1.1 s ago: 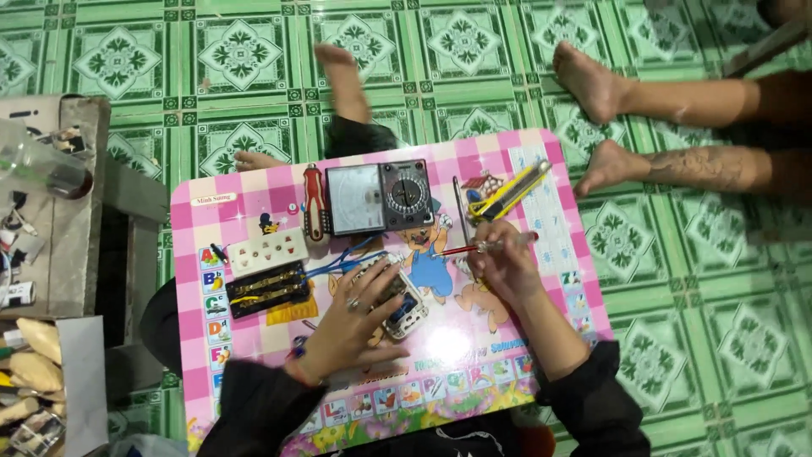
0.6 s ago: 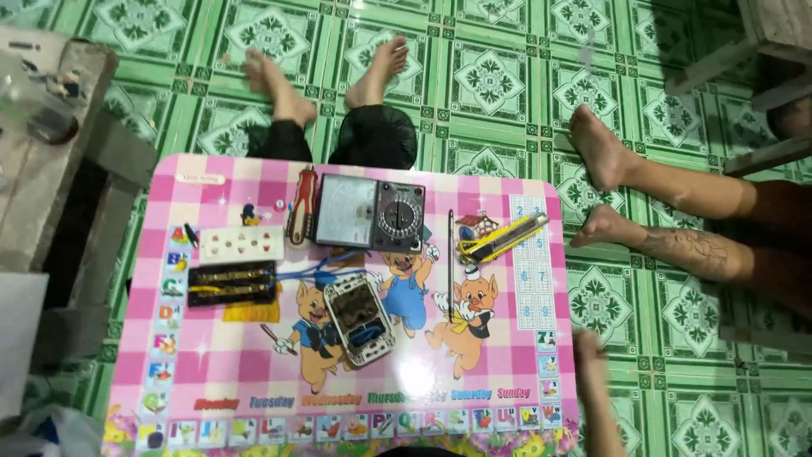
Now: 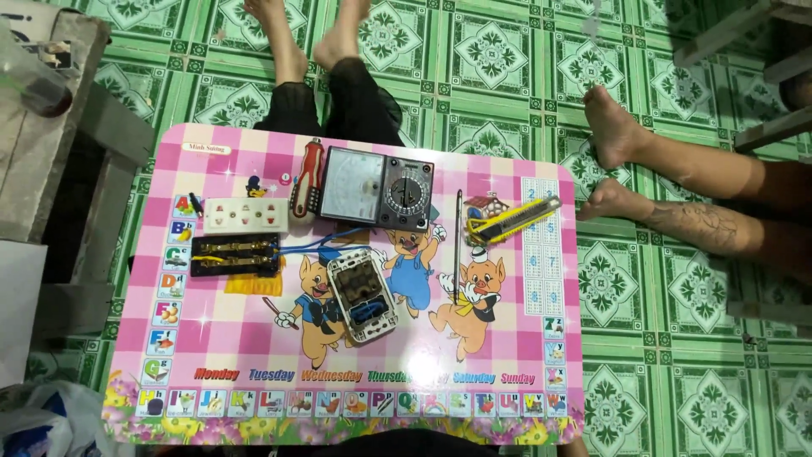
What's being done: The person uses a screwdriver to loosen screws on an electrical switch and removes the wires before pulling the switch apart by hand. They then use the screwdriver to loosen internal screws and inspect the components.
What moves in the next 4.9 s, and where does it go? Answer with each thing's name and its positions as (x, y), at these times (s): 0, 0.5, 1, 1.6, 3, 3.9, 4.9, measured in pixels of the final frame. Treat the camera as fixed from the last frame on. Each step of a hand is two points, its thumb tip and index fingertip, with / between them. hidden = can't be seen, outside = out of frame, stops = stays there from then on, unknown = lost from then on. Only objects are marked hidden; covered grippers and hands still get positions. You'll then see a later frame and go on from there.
white electrical switch: (362, 296) (362, 296) (395, 314) (392, 323) (387, 317) (384, 322) (384, 334)
red tester screwdriver with clear handle: hidden (581, 289) (485, 308) (475, 341) (460, 351) (457, 348) (429, 375)
short blue wire loop: (368, 310) (368, 310) (397, 305) (401, 311) (397, 297) hidden hidden
left hand: (33, 388)/(17, 388) (295, 402)/(273, 323) (407, 356)/(403, 270) (400, 367)/(395, 280) (395, 357)/(390, 273) (396, 360)/(400, 286) (406, 381)/(405, 310)
right hand: (627, 353)/(604, 334) (587, 285)/(577, 287) (471, 308)/(467, 308) (456, 340)/(455, 334) (443, 353)/(438, 352) (439, 346)/(442, 340) (395, 350)/(398, 343)

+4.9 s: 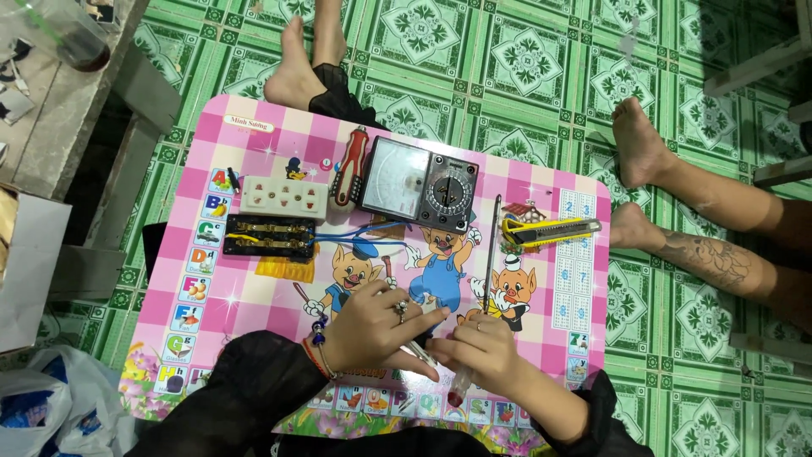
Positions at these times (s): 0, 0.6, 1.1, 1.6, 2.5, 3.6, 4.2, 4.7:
white electrical switch: (412, 333) (411, 332) (413, 331) (425, 336) (434, 300) (417, 294) stops
red tester screwdriver with clear handle: (462, 378) (473, 347) (443, 204) (465, 325) (547, 241) (538, 261) (582, 230) (509, 228)
short blue wire loop: hidden hidden hidden (444, 321) (525, 271) (525, 271) (525, 271) hidden
left hand: (441, 382)/(445, 311) (442, 377)/(440, 305) (438, 372)/(439, 303) (435, 377)/(436, 317) (429, 339)/(442, 295) (377, 254)/(378, 239) (372, 252)/(375, 242) (367, 260)/(382, 245)
right hand: (428, 350)/(431, 343) (457, 320)/(463, 313) (436, 203)/(442, 189) (448, 318)/(441, 316) (550, 259)/(555, 248) (547, 256)/(550, 259) (586, 238)/(584, 233) (492, 288)/(495, 265)

